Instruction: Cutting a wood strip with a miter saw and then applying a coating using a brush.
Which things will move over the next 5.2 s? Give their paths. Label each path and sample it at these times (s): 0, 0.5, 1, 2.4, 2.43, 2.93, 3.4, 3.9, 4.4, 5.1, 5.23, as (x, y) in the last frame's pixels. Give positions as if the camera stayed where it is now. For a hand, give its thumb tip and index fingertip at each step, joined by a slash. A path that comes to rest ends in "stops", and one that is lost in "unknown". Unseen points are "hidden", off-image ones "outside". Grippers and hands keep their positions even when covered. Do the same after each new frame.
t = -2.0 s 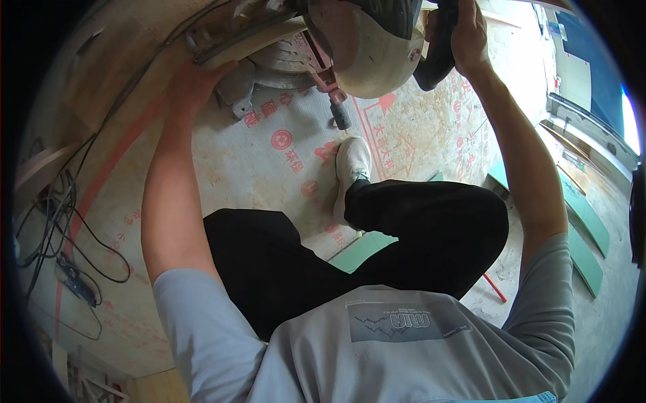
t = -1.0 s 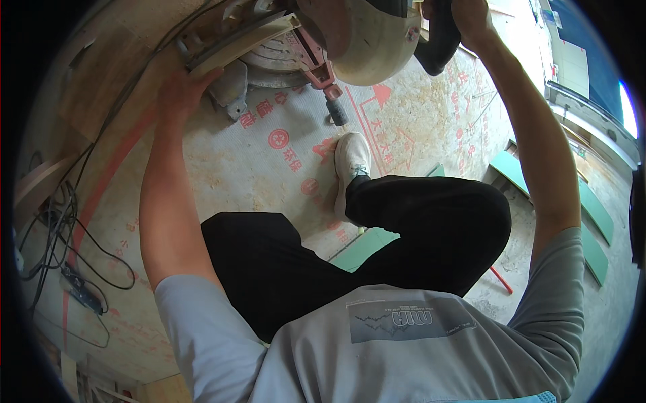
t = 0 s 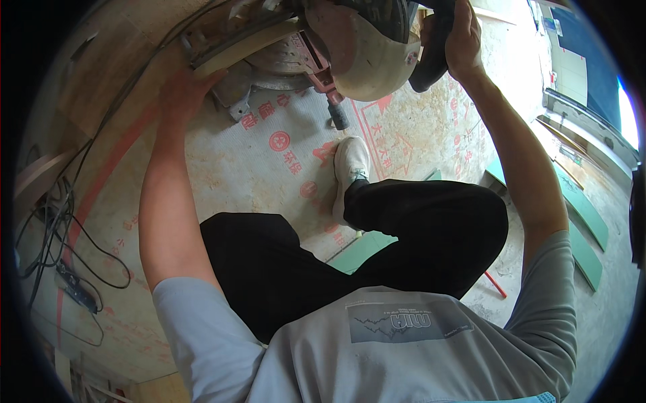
long pale wood strip: (264, 37) (265, 37) (266, 36) (266, 36) (265, 36) (266, 37) (265, 36) (265, 35) (282, 36) (284, 39) (282, 44)
miter saw with black handle: (354, 43) (354, 44) (354, 43) (350, 42) (350, 42) (357, 41) (352, 42) (352, 41) (352, 17) (343, 16) (341, 16)
left hand: (225, 76)/(193, 83) (229, 72)/(198, 72) (234, 72)/(195, 62) (234, 69)/(196, 63) (233, 69)/(195, 62) (225, 73)/(193, 78) (226, 74)/(193, 83) (233, 71)/(199, 80) (213, 80)/(203, 78) (139, 147)/(140, 172) (133, 161)/(133, 184)

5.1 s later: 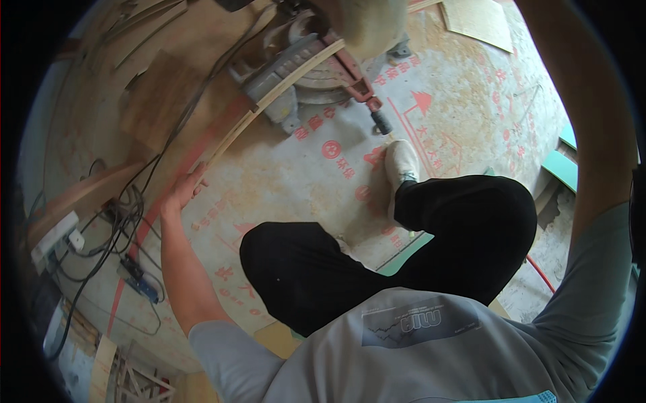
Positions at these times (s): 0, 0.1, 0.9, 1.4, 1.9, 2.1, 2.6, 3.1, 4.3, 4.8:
long pale wood strip: (318, 58) (317, 63) (301, 58) (305, 56) (300, 61) (304, 58) (302, 59) (303, 59) (300, 59) (299, 78)
miter saw with black handle: (353, 32) (351, 33) (357, 33) (364, 38) (361, 46) (362, 46) (364, 48) (365, 50) (363, 37) (349, 26)
left hand: (203, 161)/(205, 182) (199, 173)/(199, 192) (275, 87)/(248, 105) (277, 88)/(249, 108) (277, 88)/(251, 107) (279, 89)/(251, 107) (278, 89)/(251, 105) (278, 90)/(253, 106) (255, 106)/(231, 111) (178, 218)/(164, 202)

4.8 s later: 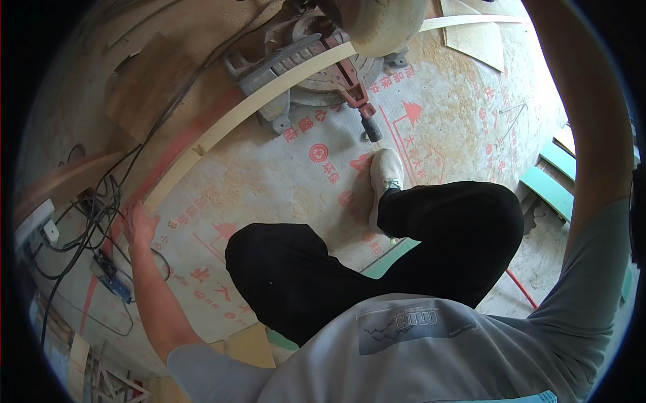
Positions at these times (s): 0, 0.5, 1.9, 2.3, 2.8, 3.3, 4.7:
long pale wood strip: (293, 77) (290, 76) (267, 80) (279, 74) (274, 80) (264, 81) (269, 75)
miter saw with black handle: (358, 30) hidden hidden hidden hidden (346, 14) (372, 45)
left hand: (156, 213)/(142, 195) (258, 110)/(241, 100) (208, 149)/(197, 136) (233, 121)/(221, 118) (233, 119)/(220, 118) (246, 96)/(235, 105) (263, 90)/(235, 97)

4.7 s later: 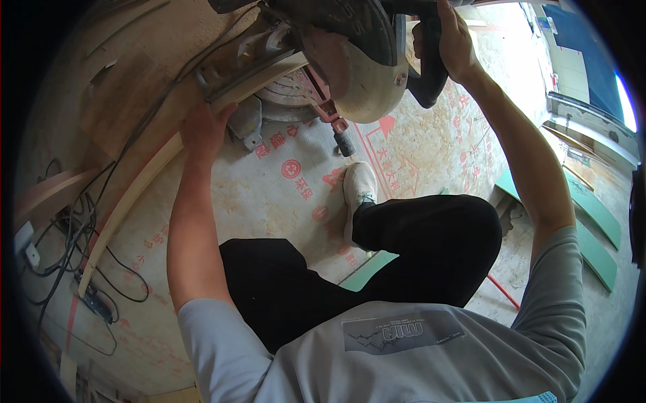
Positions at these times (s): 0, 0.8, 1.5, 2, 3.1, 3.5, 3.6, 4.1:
right hand: (474, 8)/outside (460, 20)/(424, 10) (443, 22)/(412, 14) (444, 12)/(414, 4) (444, 9)/(412, 7) (444, 22)/(412, 14) (443, 24)/(412, 16) (443, 11)/(411, 6)

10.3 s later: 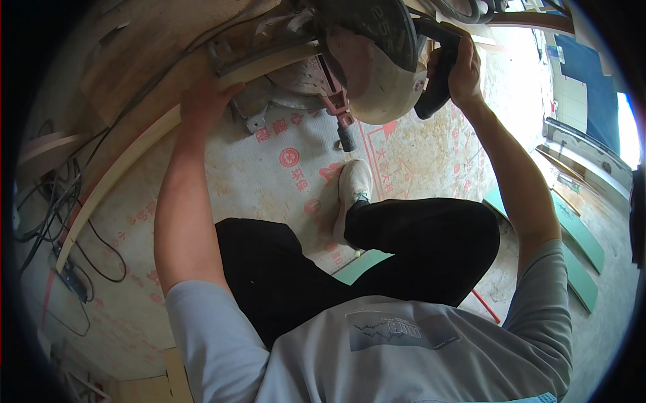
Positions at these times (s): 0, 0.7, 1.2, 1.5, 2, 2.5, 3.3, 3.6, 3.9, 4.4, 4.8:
right hand: (470, 37)/(440, 28) (473, 32)/(441, 18) (471, 38)/(442, 26) (469, 39)/(441, 28) (469, 39)/(439, 28) (475, 21)/(442, 13) (470, 38)/(440, 25) (468, 41)/(439, 29) (469, 43)/(440, 31) (467, 41)/(439, 30) (476, 28)/(446, 20)

